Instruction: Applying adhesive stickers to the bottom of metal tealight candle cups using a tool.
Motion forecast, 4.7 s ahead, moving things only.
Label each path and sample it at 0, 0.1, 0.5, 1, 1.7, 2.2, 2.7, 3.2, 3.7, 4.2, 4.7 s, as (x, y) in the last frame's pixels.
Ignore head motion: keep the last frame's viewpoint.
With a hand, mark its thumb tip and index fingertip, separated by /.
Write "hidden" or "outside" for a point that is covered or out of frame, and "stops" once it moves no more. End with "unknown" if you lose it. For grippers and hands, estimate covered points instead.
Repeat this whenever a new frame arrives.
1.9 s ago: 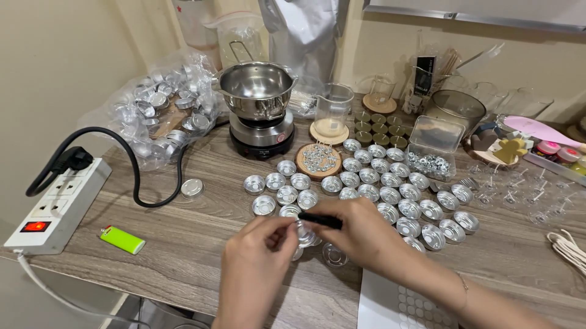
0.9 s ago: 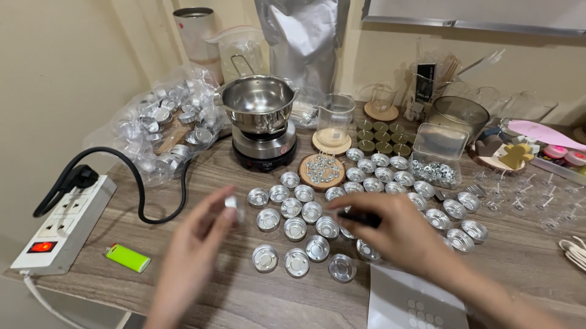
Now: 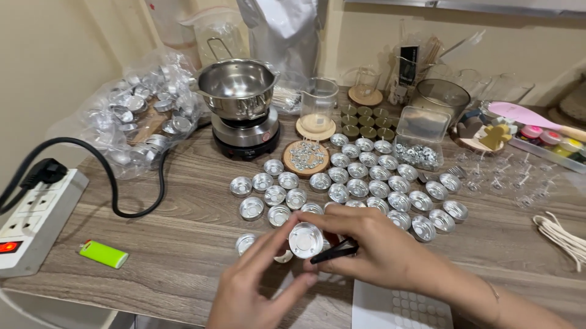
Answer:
black tweezers: (334, 252) (338, 250) (442, 220) (452, 269) (447, 284) (444, 291) (449, 283) (471, 272) (428, 295) (371, 302) (371, 276)
white sheet of round stickers: (401, 307) (401, 307) (401, 307) (401, 307) (398, 291) (395, 294) (397, 297) (393, 302) (387, 304) stops
metal tealight cup: (306, 240) (312, 241) (329, 272) hidden hidden hidden hidden hidden (327, 282) (325, 274) (323, 272)
left hand: (314, 279)/(297, 218) (322, 277)/(301, 218) (326, 291)/(327, 256) (400, 311)/(377, 265) (398, 322)/(373, 269) (394, 315)/(376, 262) (396, 315)/(380, 261) (388, 289)/(371, 242) (338, 306)/(324, 259) (331, 300)/(317, 262) (328, 297)/(313, 253)
right hand: (318, 265)/(296, 208) (318, 270)/(303, 221) (443, 211)/(423, 226) (429, 281)/(426, 271) (422, 293)/(419, 276) (416, 300)/(416, 281) (417, 290)/(418, 277) (428, 275)/(430, 265) (388, 284)/(397, 271) (342, 310)/(343, 291) (344, 297)/(344, 277)

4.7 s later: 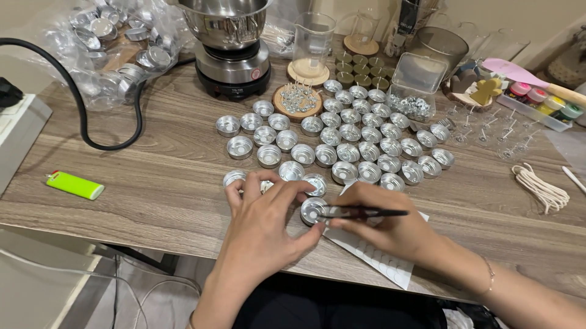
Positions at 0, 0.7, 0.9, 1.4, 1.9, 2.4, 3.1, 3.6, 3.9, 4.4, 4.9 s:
black tweezers: (363, 212) (428, 192) (427, 198) (422, 209) (447, 199) (385, 178) (343, 181) (360, 181) (343, 184) (407, 162) (397, 169)
metal tealight cup: (314, 211) (219, 166) (213, 162) stops
metal tealight cup: (314, 185) (314, 185) (314, 185) (314, 185) (314, 185) (314, 185) (308, 181) (321, 179) (312, 184) (256, 180) (202, 176)
left hand: (320, 230)/(307, 189) (254, 185)/(233, 155) (375, 239)/(363, 200) (381, 245)/(367, 201) (381, 233)/(364, 186) (313, 207)/(292, 160) (309, 212)/(296, 175) (307, 200)/(299, 172) (307, 203)/(302, 192) (242, 192)/(238, 181) (206, 198)/(202, 185)
right hand: (334, 231)/(336, 214) (398, 200)/(396, 187) (400, 212)/(398, 200) (395, 225)/(394, 214) (412, 205)/(412, 196) (354, 184)/(354, 175) (319, 195)/(325, 184) (336, 194)/(338, 182) (320, 201)/(324, 184) (372, 174)/(373, 161) (364, 184)/(367, 167)

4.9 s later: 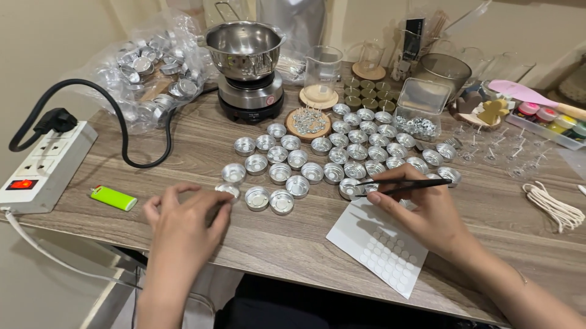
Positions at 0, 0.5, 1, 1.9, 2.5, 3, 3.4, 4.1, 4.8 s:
black tweezers: (405, 186) (442, 211) (437, 239) (425, 236) (442, 223) (404, 202) (372, 207) (379, 198) (455, 220)
white sheet of round stickers: (379, 244) (379, 244) (379, 244) (391, 256) (389, 256) (386, 261) stops
metal tealight cup: (281, 202) (281, 202) (281, 202) (281, 202) (281, 202) hidden hidden hidden (299, 211)
metal tealight cup: (298, 186) (302, 185) (316, 191) (341, 204) (341, 211) (341, 217) (338, 216) (332, 210) (309, 205)
left hand: (229, 210)/(226, 200) (310, 200)/(302, 187) (354, 227)/(353, 206) (391, 266)/(380, 222) (384, 245)/(373, 206) (346, 238)/(330, 200) (340, 234)/(327, 203) (337, 226)/(320, 195) (304, 236)/(298, 222)
right hand: (374, 200)/(376, 184) (409, 218)/(410, 204) (411, 250)/(407, 237) (399, 248)/(401, 239) (411, 232)/(412, 224) (379, 211)/(377, 204) (347, 220)/(352, 211) (349, 216)/(352, 205) (420, 232)/(425, 219)

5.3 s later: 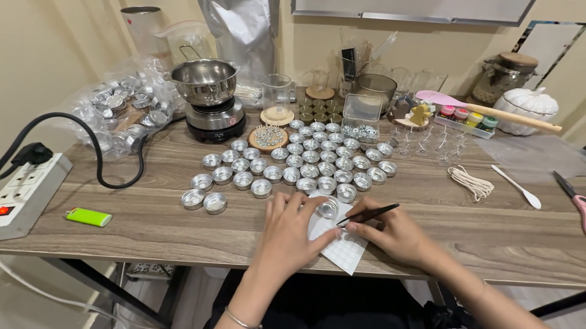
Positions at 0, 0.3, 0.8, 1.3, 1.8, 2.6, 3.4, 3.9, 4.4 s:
black tweezers: (368, 215) (367, 213) (375, 203) (361, 204) (362, 197) (380, 193) (365, 216) (372, 198) (353, 202)
metal tealight cup: (326, 208) (327, 206) (330, 209) (331, 207) (329, 211) (219, 202) (234, 192) stops
metal tealight cup: (214, 203) (214, 203) (214, 203) (214, 203) (214, 203) hidden (324, 214) stops
left hand: (338, 232)/(322, 201) (339, 240)/(318, 195) (340, 239)/(317, 198) (335, 233)/(317, 197) (334, 227)/(320, 203) (229, 214)/(208, 196) (330, 227)/(317, 201) stops
right hand: (351, 227)/(352, 220) (347, 227)/(349, 220) (355, 211)/(353, 206) (341, 216)/(342, 210) (343, 213)/(344, 207) (357, 203)/(358, 199) (348, 231)/(350, 227) (352, 209)/(351, 209) (333, 214)/(336, 211)

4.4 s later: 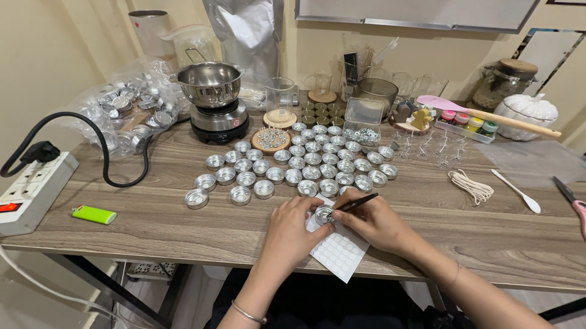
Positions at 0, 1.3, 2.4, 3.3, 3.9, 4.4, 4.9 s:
black tweezers: (353, 204) (381, 187) (377, 181) hidden hidden (272, 92) (239, 77)
metal tealight cup: (324, 215) (244, 197) stops
left hand: (333, 229)/(320, 206) (206, 207)/(171, 186) (156, 112)/(145, 98) (145, 92)/(116, 91) (136, 93)/(137, 96) (164, 105)/(151, 104) (185, 114)/(163, 108)
right hand: (334, 216)/(337, 213) (356, 197)/(359, 195) (355, 187)/(355, 182) (388, 170)/(388, 164) (390, 162)/(387, 157) (268, 87)/(260, 102) (226, 75)/(226, 91)

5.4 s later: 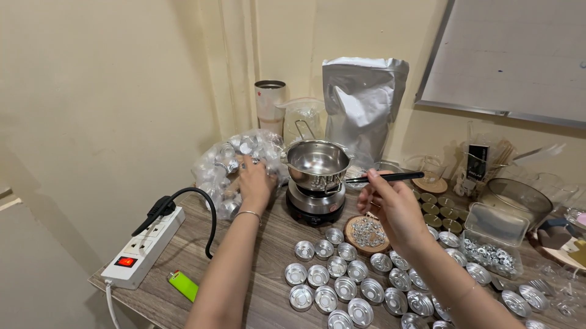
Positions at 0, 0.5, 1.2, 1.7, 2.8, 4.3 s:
black tweezers: (385, 177) (397, 190) outside outside (479, 265) (456, 301)
clear plastic bag of tealight cups: (236, 170) (239, 175) (243, 184) stops
handful of metal tealight cups: hidden (250, 147) (333, 250) outside outside outside
left hand: (273, 180)/(264, 166) (261, 156)/(252, 144) (341, 273)/(344, 239) outside/(421, 326) (376, 254)/(376, 251) outside
right hand: (374, 173)/(367, 185) (385, 185)/(376, 196) outside outside (458, 271)/(447, 274) (443, 315)/(440, 310)

